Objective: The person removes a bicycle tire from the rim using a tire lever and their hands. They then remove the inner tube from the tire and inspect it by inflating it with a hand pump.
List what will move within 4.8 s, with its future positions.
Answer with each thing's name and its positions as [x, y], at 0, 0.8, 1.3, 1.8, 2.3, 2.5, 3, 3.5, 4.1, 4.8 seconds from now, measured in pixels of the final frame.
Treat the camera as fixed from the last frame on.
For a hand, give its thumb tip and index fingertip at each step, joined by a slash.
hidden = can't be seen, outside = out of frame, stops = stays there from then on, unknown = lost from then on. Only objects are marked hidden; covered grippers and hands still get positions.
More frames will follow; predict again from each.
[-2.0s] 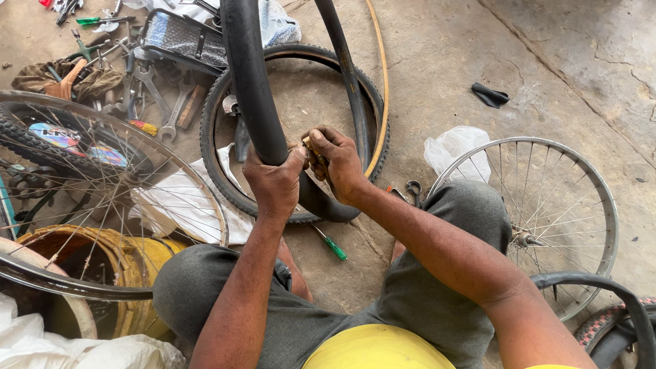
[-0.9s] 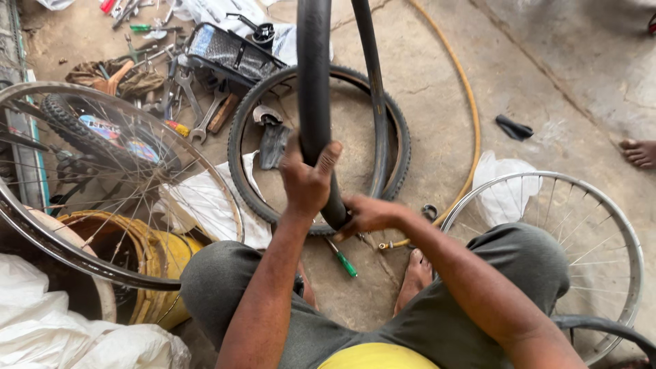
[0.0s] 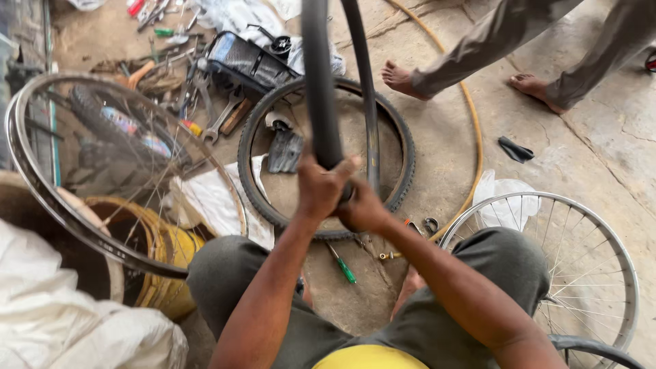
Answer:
inflated black inner tube: [321, 97] [328, 114] [340, 119] [343, 122] [335, 119] [346, 122] [342, 122] [343, 124] [340, 124] [347, 121]
right hand: [327, 217]/[329, 205] [331, 233]/[334, 217] [337, 221]/[339, 203] [337, 223]/[341, 213] [328, 237]/[334, 222] [333, 223]/[334, 208] [334, 227]/[337, 215] [331, 238]/[329, 219] [329, 239]/[331, 223] [337, 216]/[337, 200]

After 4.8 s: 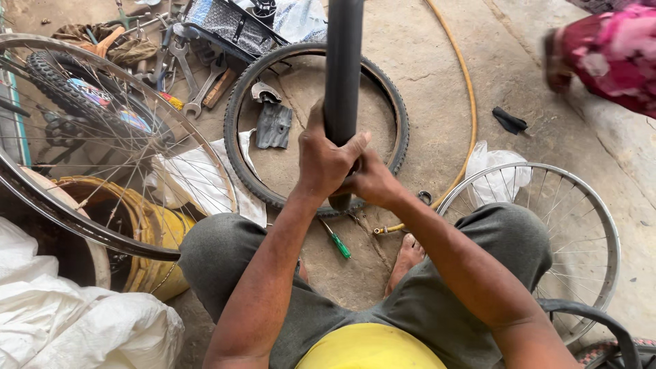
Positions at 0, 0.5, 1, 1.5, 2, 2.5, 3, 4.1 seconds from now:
inflated black inner tube: [342, 87] [330, 76] [325, 64] [323, 63] [329, 61] [323, 67] [336, 67] [487, 67]
left hand: [363, 129]/[333, 96] [360, 126]/[335, 98] [356, 124]/[329, 94] [353, 123]/[327, 95] [354, 126]/[331, 101] [356, 127]/[332, 102] [365, 128]/[340, 98] [469, 128]/[459, 83]
right hand: [332, 190]/[331, 174] [330, 207]/[331, 183] [328, 206]/[330, 189] [327, 215]/[328, 192] [323, 215]/[325, 192] [330, 221]/[333, 200] [338, 215]/[335, 192] [448, 150]/[457, 137]

